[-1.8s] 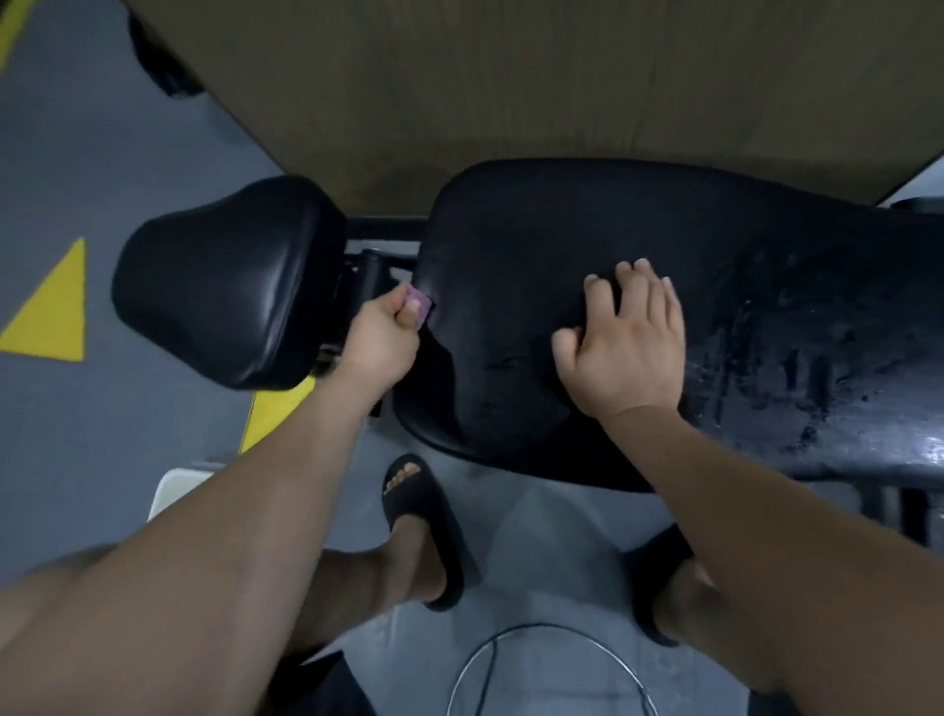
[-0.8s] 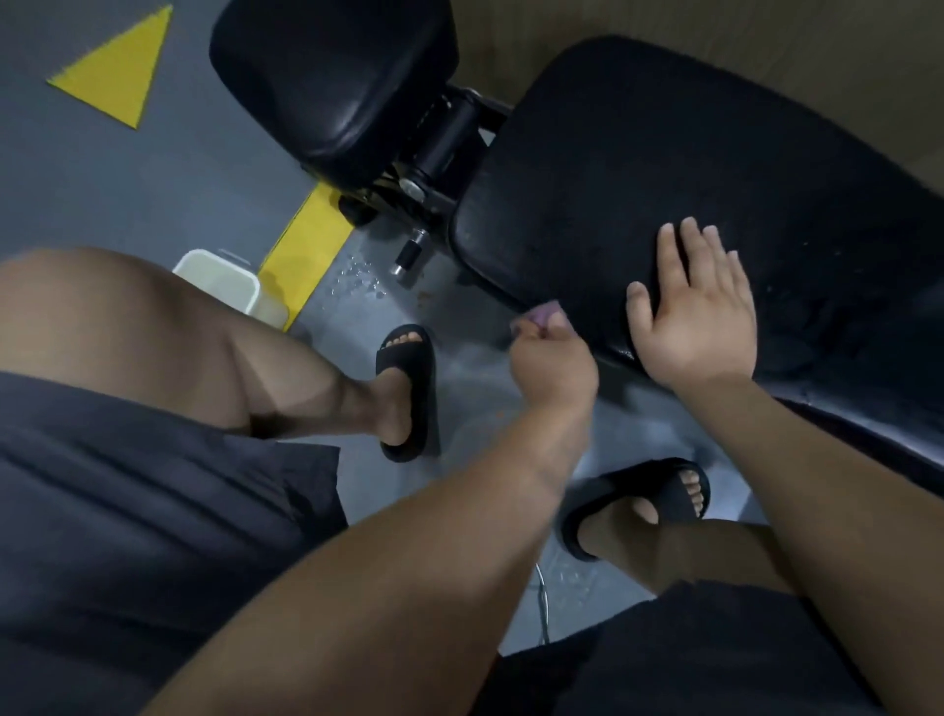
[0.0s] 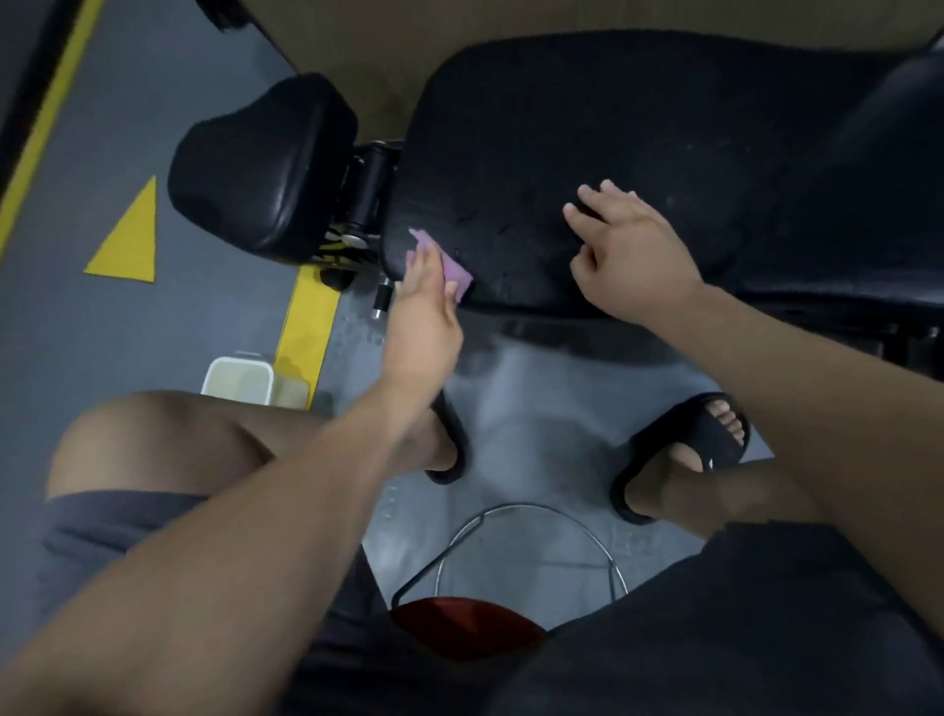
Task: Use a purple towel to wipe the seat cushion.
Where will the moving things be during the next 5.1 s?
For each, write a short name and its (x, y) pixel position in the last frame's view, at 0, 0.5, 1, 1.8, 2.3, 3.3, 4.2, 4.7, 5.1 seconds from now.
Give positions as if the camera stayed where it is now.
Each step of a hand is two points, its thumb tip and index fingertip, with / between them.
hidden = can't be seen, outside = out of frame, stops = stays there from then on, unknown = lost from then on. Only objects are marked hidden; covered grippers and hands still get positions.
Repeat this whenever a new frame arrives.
purple towel: (441, 269) (482, 281) (514, 286) (470, 212) (446, 165) (534, 154) (470, 130) (496, 92) (536, 35)
left hand: (444, 284)/(424, 238) (465, 319)/(489, 257) (481, 322)/(519, 266) (454, 246)/(481, 171) (442, 194)/(449, 128) (510, 190)/(550, 118) (451, 173)/(478, 94) (474, 127)/(509, 52) (524, 77)/(546, 0)
right hand: (587, 247)/(577, 208) (621, 263)/(613, 216) (645, 273)/(638, 227) (602, 258)/(628, 195) (595, 256)/(625, 186) (612, 212)/(657, 153) (627, 205)/(665, 152) stops

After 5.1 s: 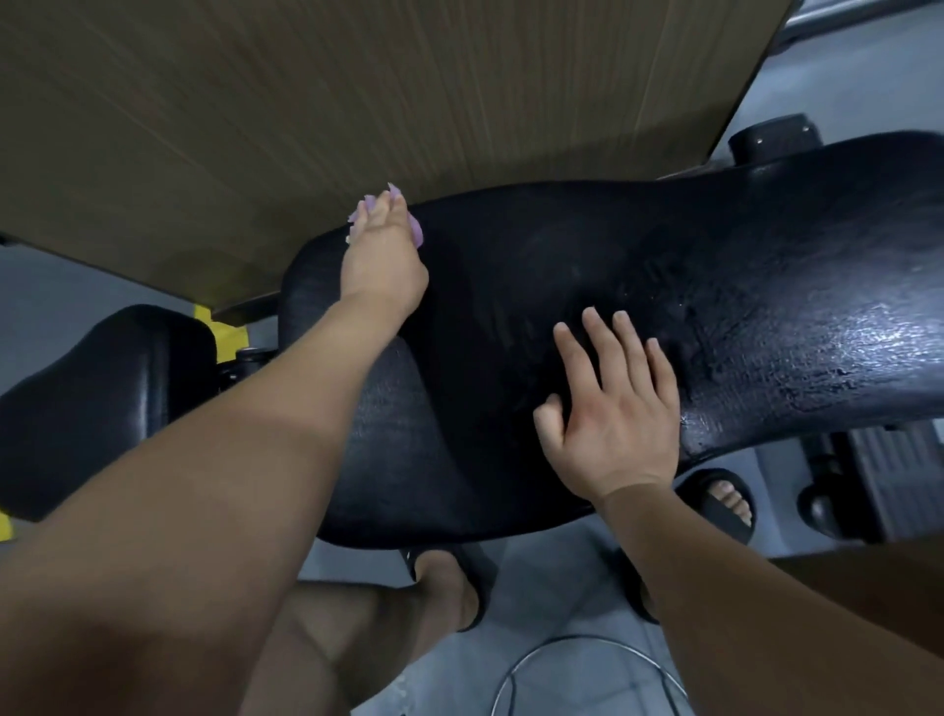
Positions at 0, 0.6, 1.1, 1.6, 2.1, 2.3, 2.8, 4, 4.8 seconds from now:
purple towel: (386, 220) (465, 352) (488, 234) (530, 251) (553, 272) (557, 201) (539, 198) (526, 399) (508, 397)
left hand: (390, 263)/(384, 183) (455, 391)/(481, 316) (469, 275)/(494, 191) (499, 297)/(541, 204) (525, 316)/(570, 228) (541, 246)/(566, 154) (516, 223)/(536, 155) (516, 449)/(533, 356) (505, 429)/(514, 355)
right hand: (560, 395)/(575, 323) (563, 405)/(573, 332) (653, 359)/(666, 289) (655, 354)/(667, 286) (658, 353)/(670, 288) (656, 354)/(670, 287) (659, 352)/(675, 287) (667, 352)/(673, 298) (642, 392)/(653, 333)

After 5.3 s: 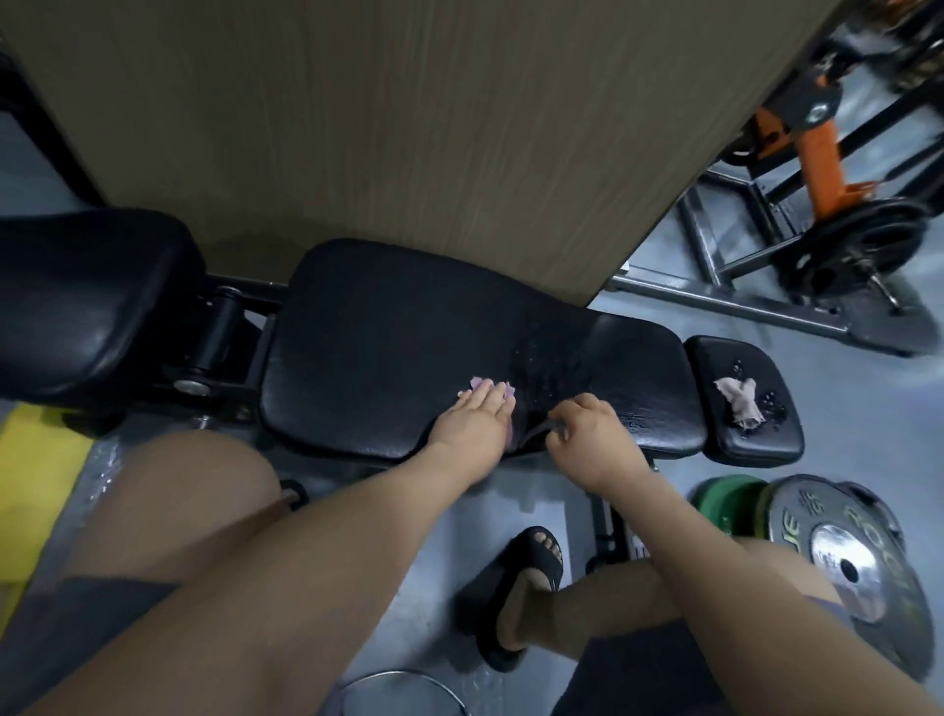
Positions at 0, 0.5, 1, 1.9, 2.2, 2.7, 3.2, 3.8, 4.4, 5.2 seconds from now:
purple towel: (493, 404) (474, 443) (476, 443) (483, 374) (491, 360) (560, 376) (519, 387) (495, 385) (490, 365) (511, 325)
left hand: (487, 421)/(505, 382) (455, 405)/(451, 419) (457, 429)/(464, 419) (490, 319)/(486, 329) (481, 302)/(485, 308) (533, 336)/(519, 355) (489, 280)/(493, 302) (467, 303)/(494, 285) (458, 323)/(477, 301) (461, 285)/(477, 296)
right hand: (559, 431)/(552, 415) (537, 430)/(524, 426) (502, 453)/(501, 441) (529, 358)/(516, 346) (508, 369)/(522, 367) (573, 312)/(574, 337) (550, 326)/(547, 359) (527, 360)/(521, 379) (534, 348)/(532, 334) (573, 318)/(586, 342)

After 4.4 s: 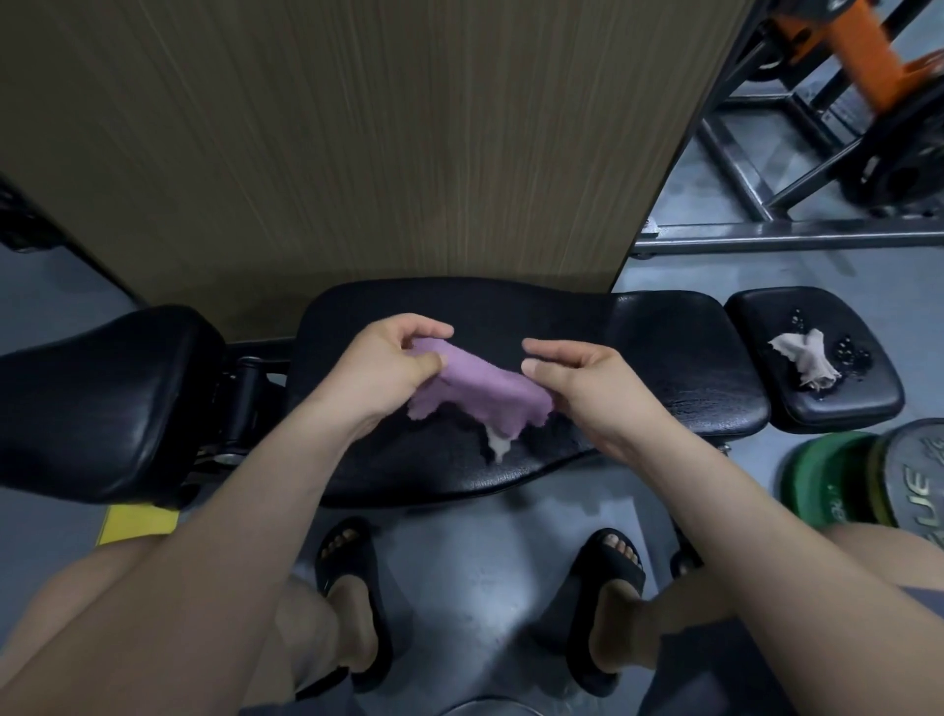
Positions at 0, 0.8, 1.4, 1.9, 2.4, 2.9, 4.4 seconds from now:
purple towel: (481, 391) (482, 351) (477, 384) (523, 415) (531, 436) (508, 458) (474, 404)
left hand: (438, 355)/(451, 328) (420, 321)/(438, 329) (465, 352)/(481, 346) (488, 397)/(484, 385) (523, 427)/(530, 429) (451, 431)/(454, 431) (423, 412)/(428, 382)
right hand: (523, 363)/(522, 347) (550, 326)/(567, 350) (546, 348)/(525, 330) (530, 408)/(524, 400) (538, 419)/(532, 436) (517, 464)/(516, 464) (475, 408)/(470, 400)

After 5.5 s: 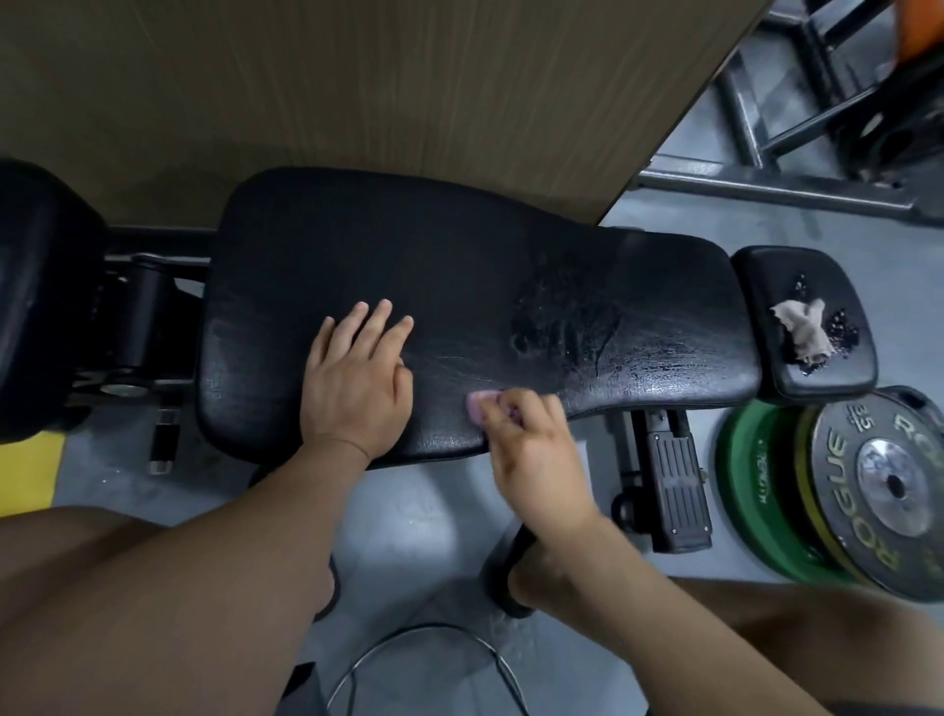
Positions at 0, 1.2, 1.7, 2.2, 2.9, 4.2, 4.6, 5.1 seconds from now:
purple towel: (488, 407) (518, 377) (545, 320) (507, 332) (543, 261) (446, 199) (428, 195) (482, 239)
right hand: (505, 422)/(488, 407) (541, 397)/(520, 383) (566, 337)/(549, 329) (522, 349)/(505, 341) (556, 262)/(548, 270) (459, 212)/(450, 211) (439, 208)/(432, 206) (492, 260)/(485, 259)

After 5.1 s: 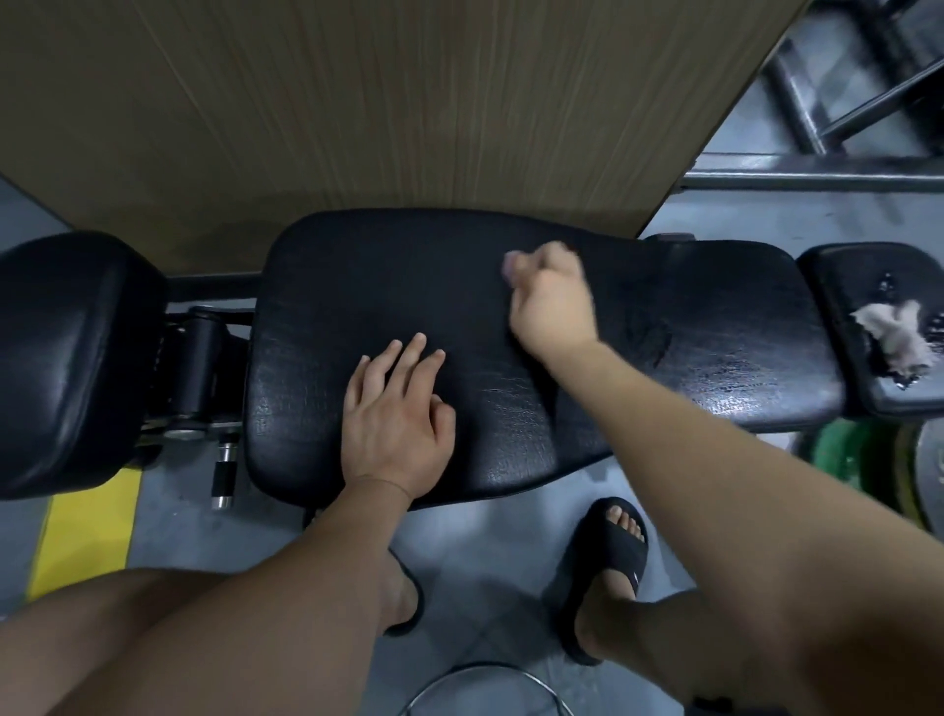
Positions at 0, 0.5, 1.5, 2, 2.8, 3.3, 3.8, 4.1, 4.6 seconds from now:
purple towel: (515, 266) (522, 264) (523, 264) (556, 441) (712, 357) (652, 342) (624, 356) (633, 279) (607, 311)
left hand: (431, 396)/(432, 353) (432, 396)/(433, 352) (432, 398)/(430, 354) (437, 400)/(433, 357) (565, 346)/(547, 304) (562, 347)/(541, 300) stops
right hand: (527, 286)/(520, 286) (530, 277)/(525, 280) (537, 268)/(527, 263) (563, 442)/(557, 438) (726, 369)/(713, 360) (666, 350)/(643, 341) (638, 362)/(614, 352) (651, 285)/(630, 283) (626, 310)/(606, 307)

